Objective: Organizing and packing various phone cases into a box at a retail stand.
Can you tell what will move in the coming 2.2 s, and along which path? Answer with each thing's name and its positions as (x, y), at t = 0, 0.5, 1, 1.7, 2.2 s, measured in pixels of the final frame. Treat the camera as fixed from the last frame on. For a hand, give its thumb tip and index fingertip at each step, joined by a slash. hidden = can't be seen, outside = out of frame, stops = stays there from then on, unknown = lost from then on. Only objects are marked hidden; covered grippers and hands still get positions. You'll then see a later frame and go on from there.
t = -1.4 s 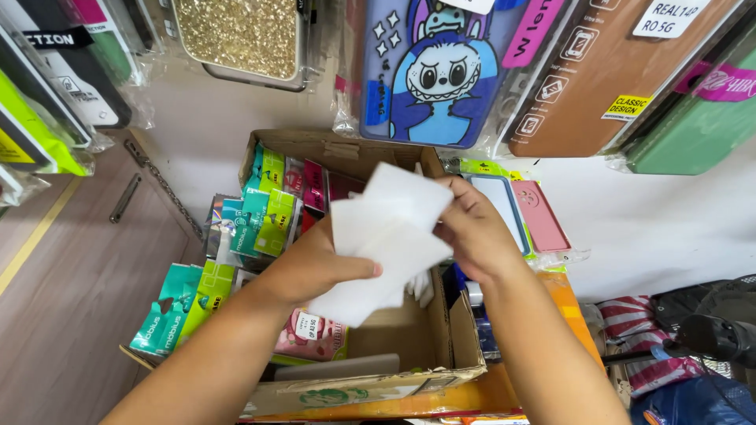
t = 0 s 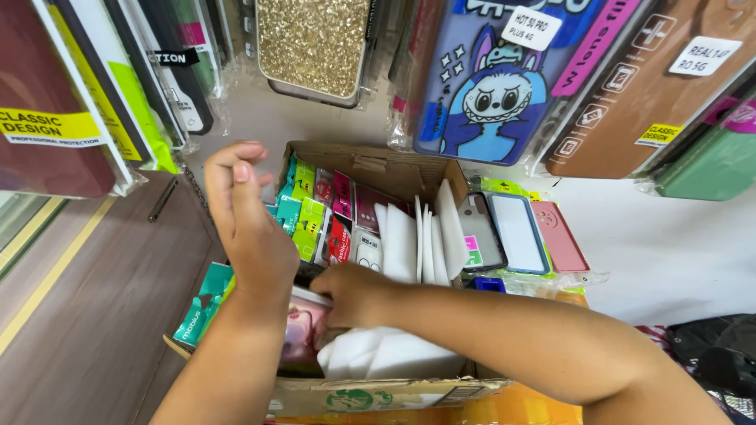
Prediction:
pink phone case in green-edged plastic packet: (302, 329) (371, 196) (393, 212) (386, 207) (387, 210)
left hand: (240, 167)/(258, 153) (374, 201)/(352, 176) (388, 250)/(402, 220) stops
right hand: (329, 328)/(319, 307) (378, 203)/(380, 191) (416, 303)/(415, 268) (435, 281)/(439, 272) (420, 303)/(428, 297)

